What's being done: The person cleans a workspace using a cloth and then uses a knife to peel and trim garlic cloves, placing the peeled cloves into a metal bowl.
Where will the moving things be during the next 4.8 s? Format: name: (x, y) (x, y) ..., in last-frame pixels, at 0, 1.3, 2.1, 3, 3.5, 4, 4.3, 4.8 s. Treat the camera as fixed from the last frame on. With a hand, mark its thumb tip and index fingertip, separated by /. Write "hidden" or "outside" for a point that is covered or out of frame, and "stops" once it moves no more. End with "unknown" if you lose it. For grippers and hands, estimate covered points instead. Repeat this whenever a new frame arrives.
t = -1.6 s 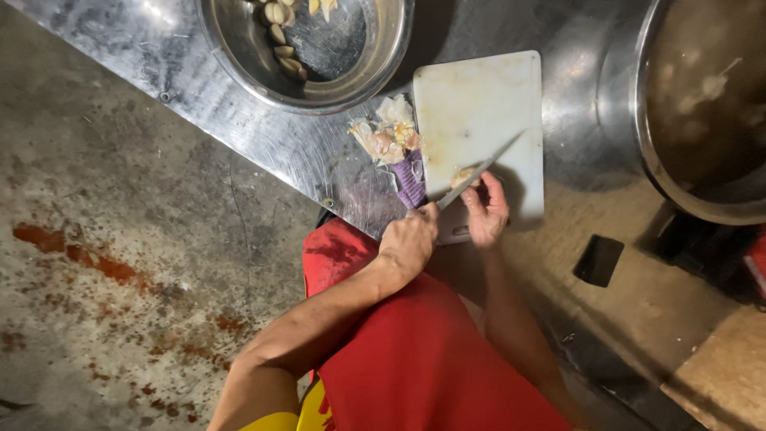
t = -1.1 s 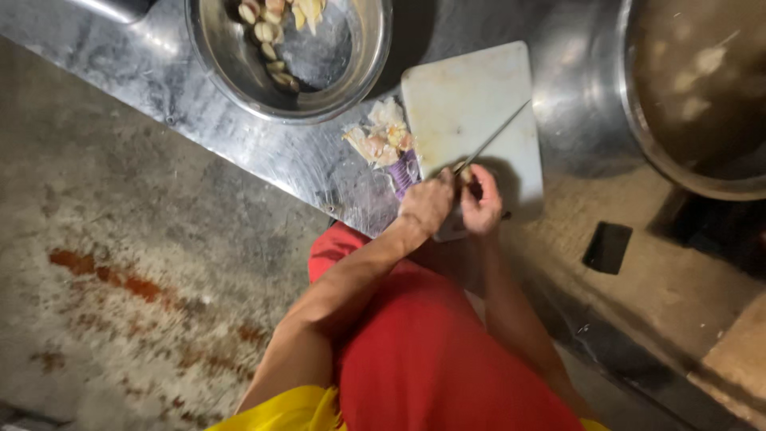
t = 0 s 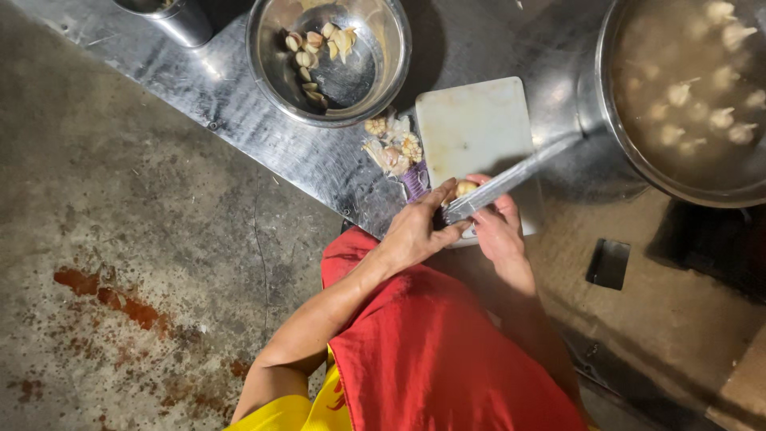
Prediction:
long kitchen knife: (493, 189) (461, 192) (415, 163) (453, 177) (453, 181) (421, 176) (428, 180) (388, 188)
garlic bulb: (467, 190) (462, 208) (467, 197) (465, 189) (464, 188) (469, 202) (452, 194) (434, 163)
left hand: (462, 228)/(449, 182) (451, 207)/(456, 192) (408, 162)/(420, 171) (439, 193)/(456, 177) (440, 193)/(458, 177) (416, 175)/(429, 158) (417, 181)/(434, 168) (385, 174)/(396, 163)
right hand: (468, 204)/(473, 178) (465, 202)/(464, 183) (469, 203)/(467, 175) (470, 192)/(473, 173) (469, 187)/(473, 170) (468, 179)/(456, 170) (451, 173)/(445, 166) (432, 138)/(417, 137)

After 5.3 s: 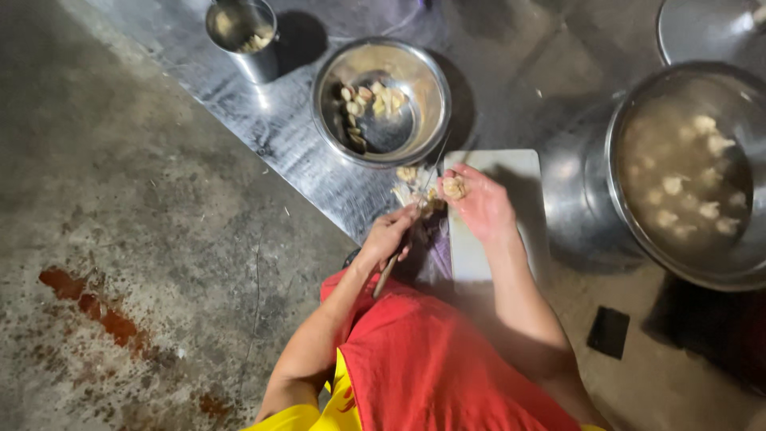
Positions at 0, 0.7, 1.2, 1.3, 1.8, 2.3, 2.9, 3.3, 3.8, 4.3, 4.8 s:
long kitchen knife: (414, 215) (498, 203) (473, 200) (450, 211) (439, 217) (493, 212) (476, 212) (448, 204) (495, 209) (490, 212) (480, 212)
garlic bulb: (454, 187) (471, 208) (479, 214) (470, 211) (476, 222) (474, 215) (480, 219) (471, 220) (481, 219) (473, 214) (485, 217)
left hand: (412, 213)/(421, 211) (476, 233)/(467, 200) (462, 217)/(465, 199) (451, 209)/(461, 205) (445, 198)/(454, 210) (479, 235)/(473, 203) (467, 225)/(473, 213) (449, 199)/(455, 206) (473, 235)/(473, 208) (474, 234)/(469, 204) (469, 225)/(474, 207)
right hand: (475, 169)/(456, 171) (479, 218)/(486, 203) (472, 218)/(485, 209) (474, 218)/(487, 208) (481, 211)/(481, 192) (484, 221)/(484, 204) (480, 225)/(481, 207) (474, 229)/(479, 209) (479, 229)/(480, 209) (482, 223)/(487, 203) (478, 224)/(484, 204)

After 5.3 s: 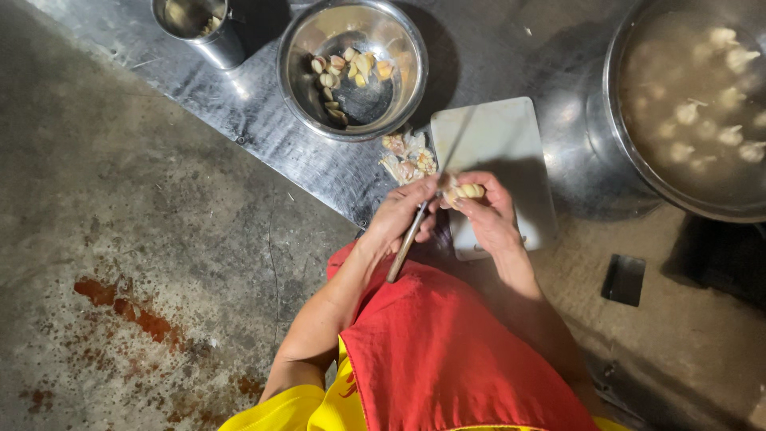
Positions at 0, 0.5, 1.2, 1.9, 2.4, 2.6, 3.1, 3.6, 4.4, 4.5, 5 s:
long kitchen knife: (431, 194) (478, 187) (448, 184) (411, 191) (483, 186) (460, 192) (476, 189) (450, 192) (434, 191) (426, 197) (447, 180)
garlic bulb: (464, 193) (462, 187) (472, 187) (462, 199) (469, 202) (467, 210) (464, 195) (465, 200) (457, 202) (459, 204) (472, 183)
left hand: (428, 183)/(443, 187) (459, 217)/(453, 180) (439, 194)/(451, 183) (415, 176)/(428, 173) (460, 216)/(459, 185) (447, 204)/(456, 186) (454, 214)/(455, 179) (445, 200)/(457, 185) (433, 185)/(444, 178) (426, 179)/(437, 175) (440, 198)/(440, 181)
right hand: (457, 201)/(462, 182) (469, 200)/(474, 179) (472, 193)/(476, 177) (472, 196)/(463, 191) (483, 190)/(468, 186) (480, 190)/(465, 188) (477, 189)/(467, 183) (482, 191)/(470, 183) (470, 197)/(459, 185) (471, 196)/(461, 183) (475, 194)/(473, 174)

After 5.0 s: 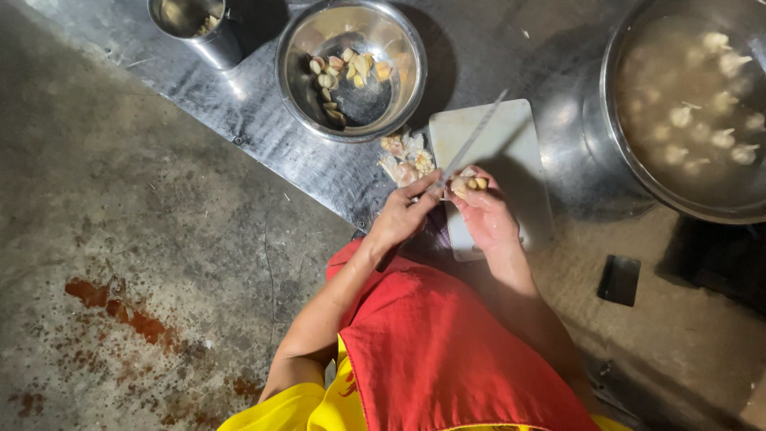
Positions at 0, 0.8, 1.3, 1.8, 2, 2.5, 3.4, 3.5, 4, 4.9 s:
long kitchen knife: (443, 180) (438, 191) (441, 183) (469, 184) (448, 186) (466, 193) (465, 179) (452, 184) (453, 188) (409, 169)
garlic bulb: (468, 183) (467, 187) (468, 187) (475, 193) (470, 191) (470, 186) (477, 198) (475, 196) (471, 192) (480, 184)
left hand: (436, 198)/(436, 181) (437, 198)/(443, 184) (438, 198)/(444, 186) (451, 211)/(446, 182) (441, 198)/(445, 183) (456, 208)/(452, 177) (454, 202)/(451, 177) (443, 198)/(452, 185) (439, 195)/(452, 185) (404, 169)/(413, 159)
right hand: (471, 194)/(469, 174) (464, 195)/(470, 176) (462, 196)/(471, 176) (461, 195)/(469, 175) (460, 195)/(467, 178) (471, 190)/(475, 172) (466, 201)/(473, 186) (465, 196)/(472, 181) (455, 195)/(460, 177) (473, 193)/(480, 173)

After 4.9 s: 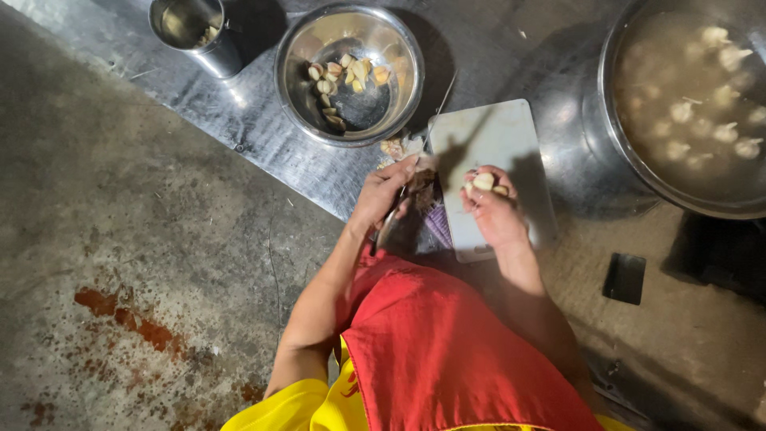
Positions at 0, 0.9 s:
long kitchen knife: (412, 170) (375, 217)
garlic bulb: (483, 183) (384, 82)
left hand: (407, 170)/(416, 161) (378, 226)/(389, 218)
right hand: (476, 193)/(483, 172) (474, 93)/(481, 68)

